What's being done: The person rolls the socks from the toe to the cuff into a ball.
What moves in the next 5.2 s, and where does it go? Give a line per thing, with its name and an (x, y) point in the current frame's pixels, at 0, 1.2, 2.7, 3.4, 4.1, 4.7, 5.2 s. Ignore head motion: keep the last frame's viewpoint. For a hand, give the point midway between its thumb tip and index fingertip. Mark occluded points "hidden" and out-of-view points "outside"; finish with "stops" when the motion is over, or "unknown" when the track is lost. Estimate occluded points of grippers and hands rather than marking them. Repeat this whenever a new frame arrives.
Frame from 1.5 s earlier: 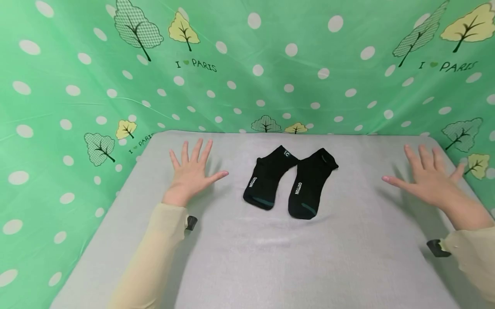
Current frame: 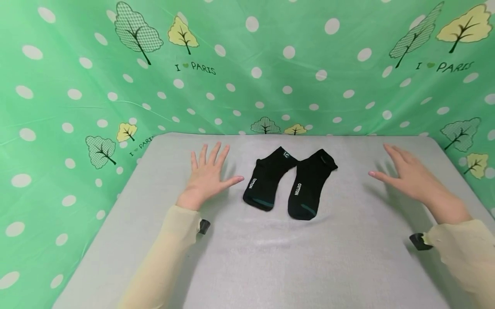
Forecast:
black ankle sock: (310, 184) (310, 184) (310, 184) (310, 184) (311, 183) (310, 182) (296, 182)
left hand: (232, 162) (265, 174) (290, 198) (289, 201) (298, 205) (292, 200) (274, 190)
right hand: (379, 158) (352, 159) (330, 159) (326, 157) (322, 156) (324, 150) (315, 153)

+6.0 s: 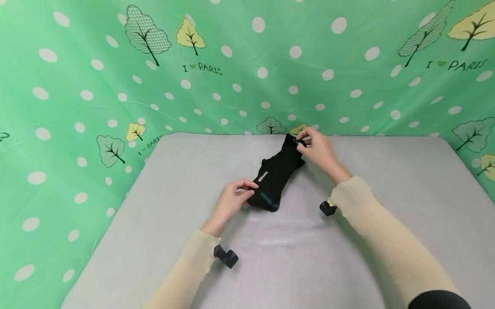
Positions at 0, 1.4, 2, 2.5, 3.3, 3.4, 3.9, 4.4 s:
black ankle sock: (272, 173) (272, 173) (272, 173) (272, 173) (281, 176) (282, 177) (282, 173) (283, 173)
left hand: (253, 191) (254, 200) (252, 199) (248, 193) (265, 202) (269, 203) (271, 196) (275, 198)
right hand: (297, 142) (304, 148) (295, 138) (298, 144) (286, 208) (286, 210) (287, 200) (288, 201)

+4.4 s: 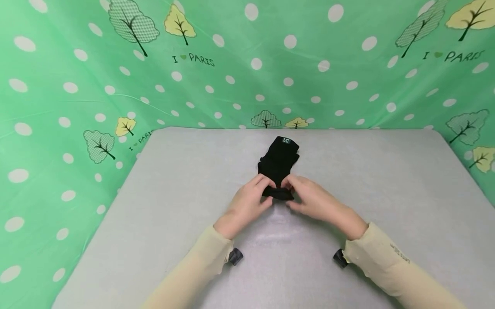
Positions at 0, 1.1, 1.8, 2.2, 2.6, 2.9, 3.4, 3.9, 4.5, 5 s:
left hand: (270, 193) (268, 200) (265, 202) (262, 203) (263, 203) (263, 203) (263, 205) (262, 198) (259, 194) (257, 191)
right hand: (283, 197) (285, 201) (288, 199) (288, 200) (289, 202) (289, 205) (289, 204) (289, 198) (290, 193) (291, 190)

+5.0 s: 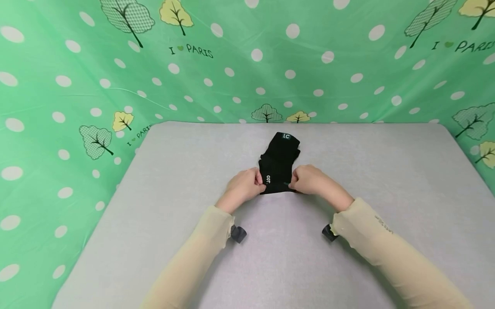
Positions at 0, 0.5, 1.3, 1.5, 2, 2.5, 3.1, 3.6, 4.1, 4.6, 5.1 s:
left hand: (257, 188) (259, 189) (262, 188) (262, 186) (261, 179) (260, 177) (261, 176) (261, 179) (263, 176) (263, 174) (265, 173)
right hand: (293, 187) (290, 186) (288, 188) (287, 185) (287, 179) (290, 180) (287, 174) (286, 178) (286, 178) (286, 176) (289, 175)

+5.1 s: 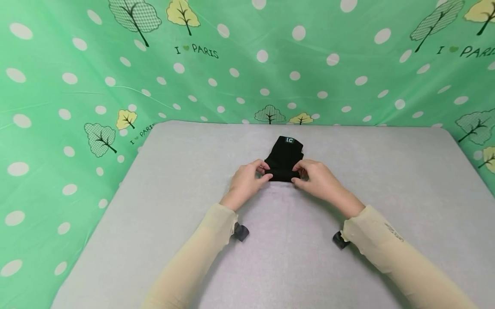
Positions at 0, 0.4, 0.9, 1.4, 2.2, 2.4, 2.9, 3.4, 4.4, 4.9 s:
left hand: (268, 173) (268, 174) (271, 171) (273, 173) (273, 167) (272, 167) (272, 169) (271, 164) stops
right hand: (292, 176) (293, 177) (293, 174) (293, 174) (289, 174) (289, 173) (289, 170) (289, 165) stops

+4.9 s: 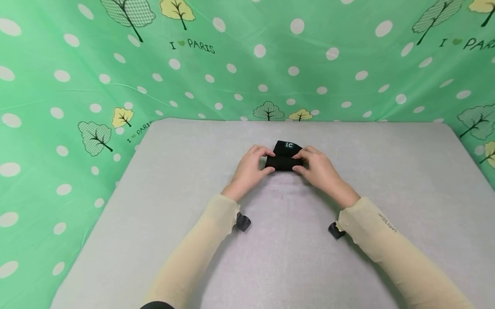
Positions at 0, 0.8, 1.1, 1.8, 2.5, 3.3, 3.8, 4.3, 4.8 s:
left hand: (272, 162) (279, 164) (278, 161) (276, 160) (281, 165) (279, 153) (285, 152) stops
right hand: (291, 164) (293, 164) (293, 161) (294, 166) (293, 161) (291, 160) (292, 156) (291, 153) (291, 152)

